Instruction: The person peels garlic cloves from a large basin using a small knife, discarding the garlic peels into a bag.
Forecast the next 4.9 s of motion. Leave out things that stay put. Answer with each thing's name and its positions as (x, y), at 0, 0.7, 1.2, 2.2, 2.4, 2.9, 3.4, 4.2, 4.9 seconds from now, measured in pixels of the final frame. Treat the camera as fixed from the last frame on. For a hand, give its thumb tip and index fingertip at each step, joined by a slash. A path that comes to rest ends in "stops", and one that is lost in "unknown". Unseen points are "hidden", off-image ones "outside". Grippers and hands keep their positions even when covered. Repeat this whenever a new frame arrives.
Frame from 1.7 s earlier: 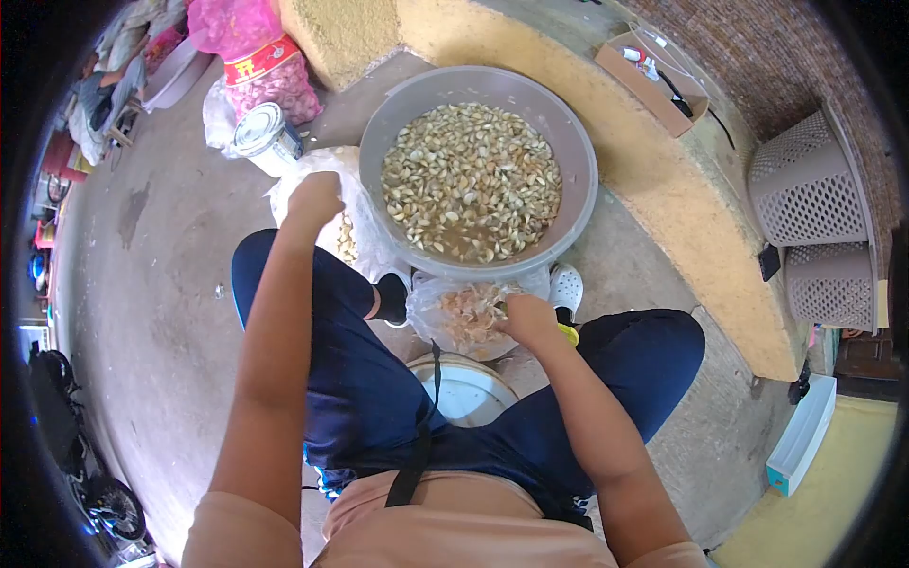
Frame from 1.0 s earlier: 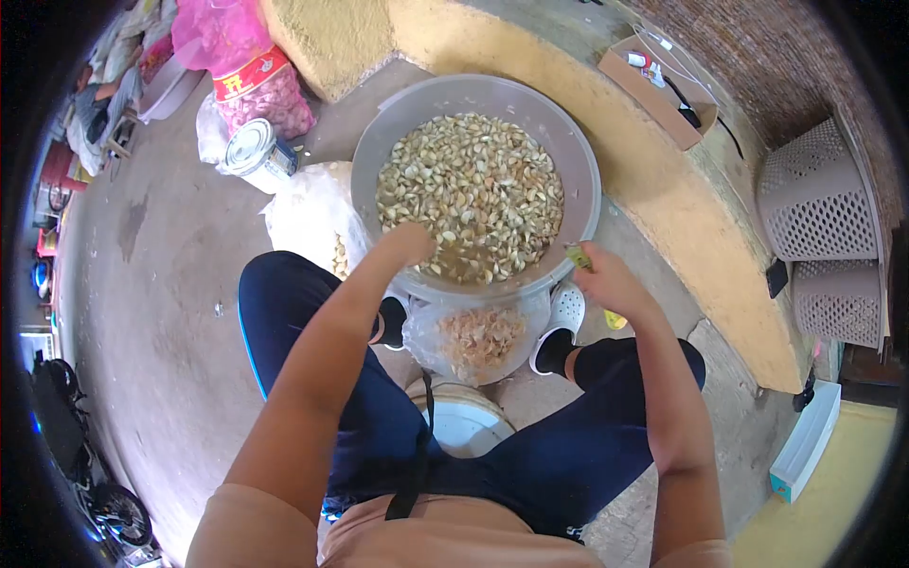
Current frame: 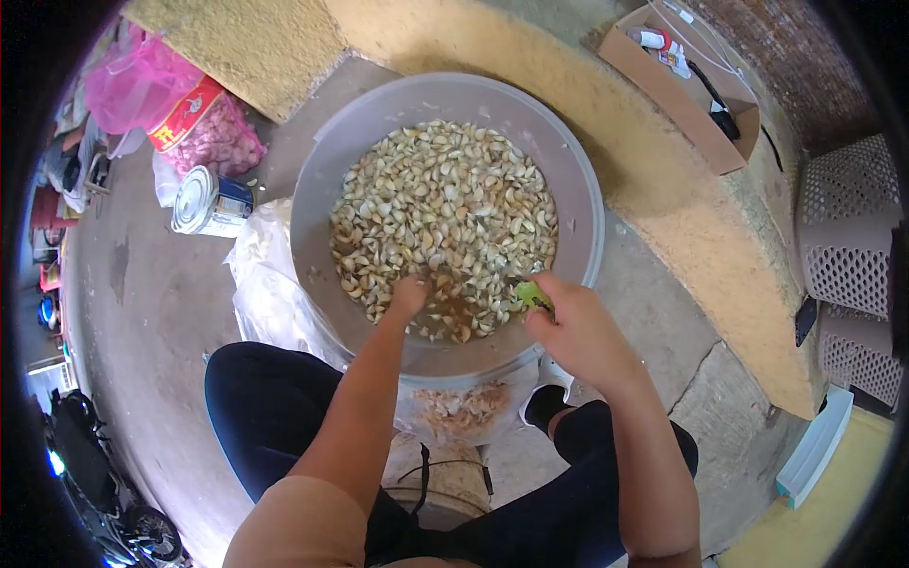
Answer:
small yellow-green knife: (537, 297) (528, 291) (521, 288) (514, 328) (516, 331) (517, 311) (456, 397) (484, 347) (484, 335)
large garlic clove: hidden hidden hidden (447, 285) (456, 282) (431, 248) (384, 233) (409, 328) (430, 333)
garlic clove: hidden hidden hidden (413, 332) (408, 327) (377, 303) (346, 278) hidden hidden
left hand: (429, 285)/(426, 285) (471, 327)/(475, 320) (482, 339)/(486, 325) (440, 296)/(458, 295) (441, 287)/(451, 293) (421, 256)/(431, 253) (352, 228)/(387, 228) (377, 312)/(416, 305) (405, 324)/(423, 312)
right hand: (535, 315)/(533, 290) (530, 308)/(532, 290) (526, 304)/(524, 281) (455, 309)/(462, 276) (459, 299)/(471, 266) (460, 267)/(476, 267) (454, 421)/(465, 401) (417, 373)/(462, 338) (414, 365)/(473, 333)

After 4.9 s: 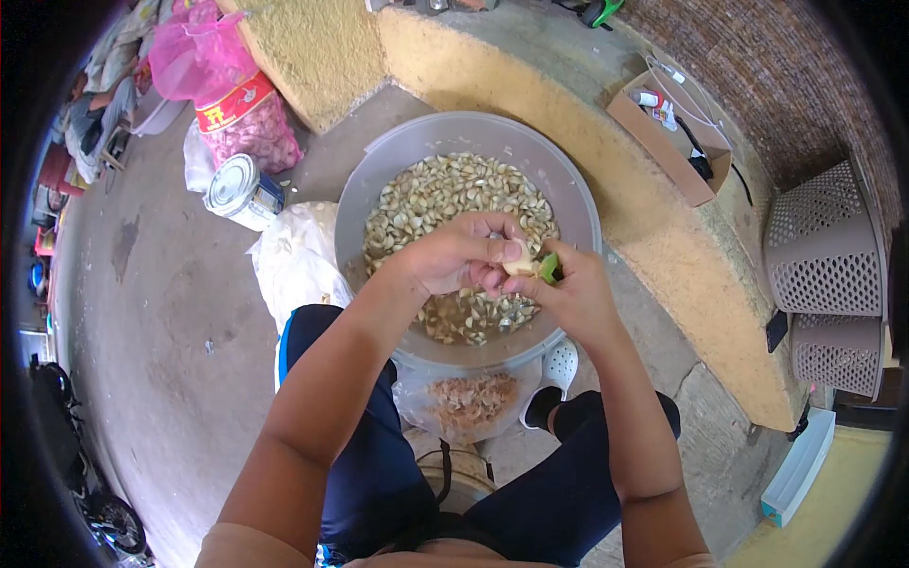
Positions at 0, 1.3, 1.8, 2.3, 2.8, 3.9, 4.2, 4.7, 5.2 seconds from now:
small yellow-green knife: (550, 270) (545, 265) (548, 280) (537, 296) (567, 271) (582, 277) (588, 281) (508, 381) (494, 396)
large garlic clove: (520, 263) (532, 233) (518, 234) (507, 226) (527, 232) (528, 235) (522, 233) (385, 238) hidden
piece of garlic peel: hidden (526, 251) (528, 262) (515, 276) (550, 254) (556, 229) (557, 234) hidden hidden
left hand: (517, 245)/(518, 248) (518, 215)/(526, 224) (512, 222)/(521, 216) (497, 210)/(511, 208) (521, 228)/(528, 217) (526, 235)/(533, 223) (514, 229)/(526, 219) (378, 245)/(375, 232) (294, 303)/(286, 291)
right hand: (506, 286)/(538, 274) (512, 265)/(545, 266) (516, 288)/(554, 287) (507, 307)/(546, 303) (530, 257)/(542, 243) (566, 235)/(563, 242) (564, 243)/(565, 249) (523, 387)/(519, 375) (512, 397)/(510, 393)

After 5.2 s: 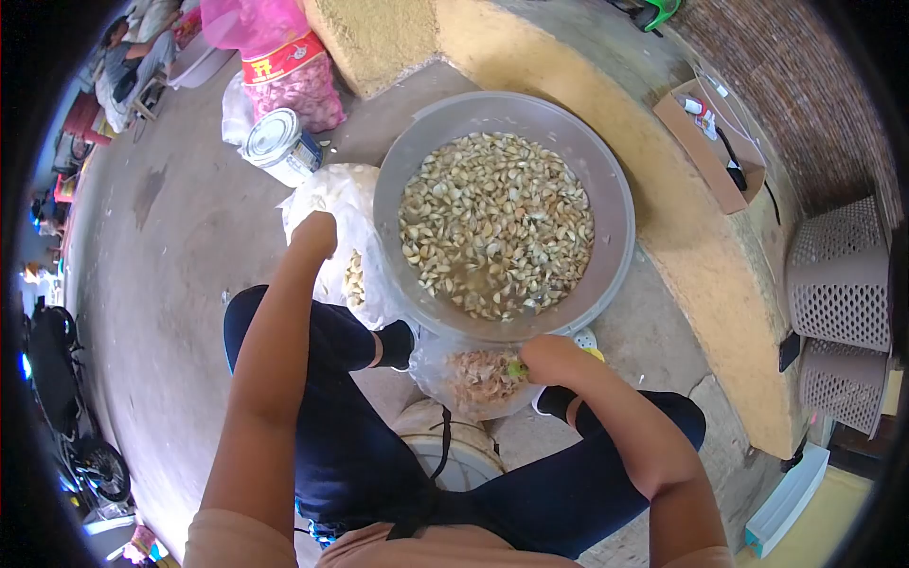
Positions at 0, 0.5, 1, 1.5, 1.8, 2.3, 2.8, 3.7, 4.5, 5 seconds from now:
small yellow-green knife: (520, 368) (524, 332) (579, 265) (614, 272) (618, 267) (617, 277) (621, 255) (617, 278) stops
small garlic clove: hidden hidden (552, 248) (585, 248) (589, 242) (588, 242) (587, 234) (589, 231) (584, 240) (590, 234)
garlic clove: hidden hidden (518, 253) (542, 256) (547, 235) hidden hidden hidden hidden hidden
left hand: (326, 254)/(320, 241) (420, 234)/(427, 239) (539, 236)/(568, 235) (572, 229)/(579, 234) (587, 248)/(581, 242) (584, 242)/(581, 234) (588, 249)/(584, 240) (581, 236)/(588, 222) (578, 233)/(576, 231) (580, 236)/(576, 228)
right hand: (539, 371)/(536, 367) (527, 348)/(531, 333) (560, 269)/(567, 252) (592, 242)/(589, 244) (597, 236)/(595, 241) (600, 238)/(594, 240) (601, 237)/(597, 236) stops

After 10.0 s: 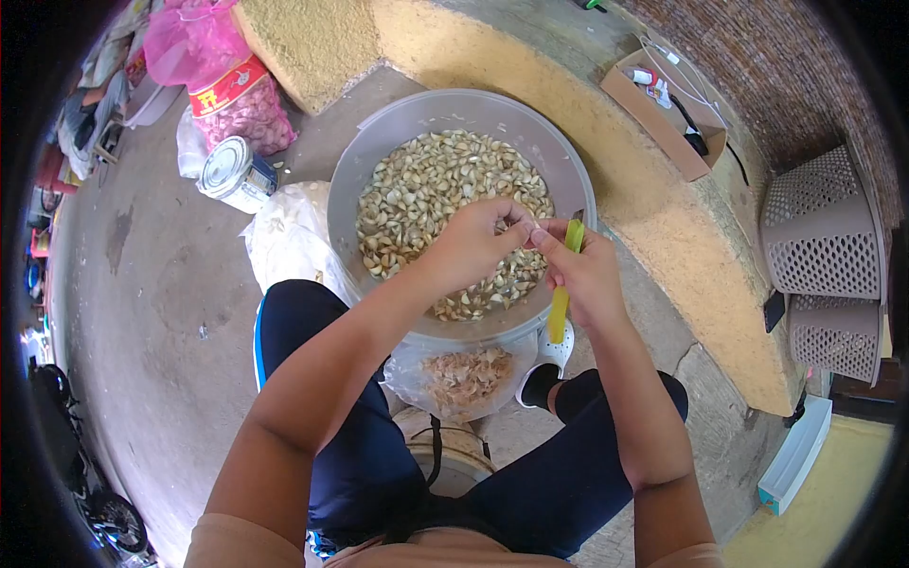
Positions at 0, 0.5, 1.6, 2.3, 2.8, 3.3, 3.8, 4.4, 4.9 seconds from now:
small yellow-green knife: (565, 277) (567, 276) (560, 284) (537, 368) (508, 380) (500, 357) (373, 332) (507, 389) (514, 392)
small garlic clove: (534, 231) (535, 223) (530, 243) (507, 328) (488, 363) (485, 355) hidden hidden hidden
left hand: (528, 228)/(525, 234) (528, 215)/(528, 227) (515, 250)/(507, 243) (499, 326)/(492, 318) (483, 367)/(479, 355) (451, 381)/(444, 376) (458, 383)/(465, 365) (470, 371)/(488, 384) (479, 389)/(498, 383)
right hand: (539, 233)/(533, 229) (552, 225)/(539, 221) (533, 244)/(533, 238) (510, 331)/(514, 328) (487, 383)/(504, 377) (479, 364)/(491, 359) (359, 342)/(374, 330) (480, 395)/(485, 367) (495, 394)/(499, 381)

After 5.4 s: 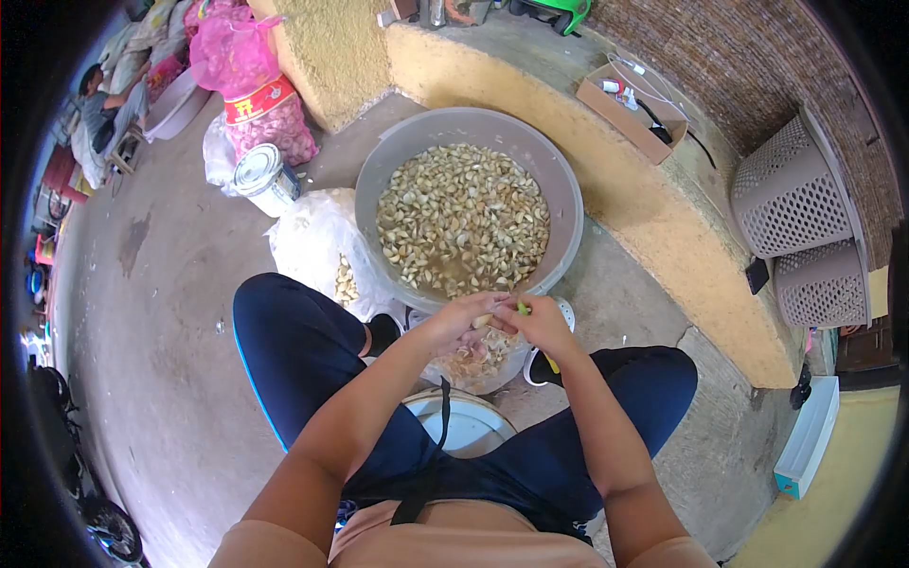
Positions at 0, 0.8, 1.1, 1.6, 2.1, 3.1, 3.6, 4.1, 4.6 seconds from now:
small yellow-green knife: (528, 315) (524, 333) (524, 333) (532, 331) (492, 335) (514, 308) (516, 312) stops
garlic clove: (481, 321) (485, 327) (483, 325) (482, 315) (481, 305) (488, 295) (497, 309) stops
left hand: (492, 299)/(508, 299) (489, 293)/(499, 309) (489, 294)/(496, 310) (483, 298)/(479, 290) (485, 316)/(481, 298) (480, 301)/(497, 285) (487, 306)/(500, 297) stops
right hand: (500, 314)/(505, 310) (494, 302)/(498, 302) (495, 301)/(496, 304) (504, 305)/(509, 305) (496, 347)/(496, 327) (484, 323)/(494, 301) (489, 323)/(512, 308) stops

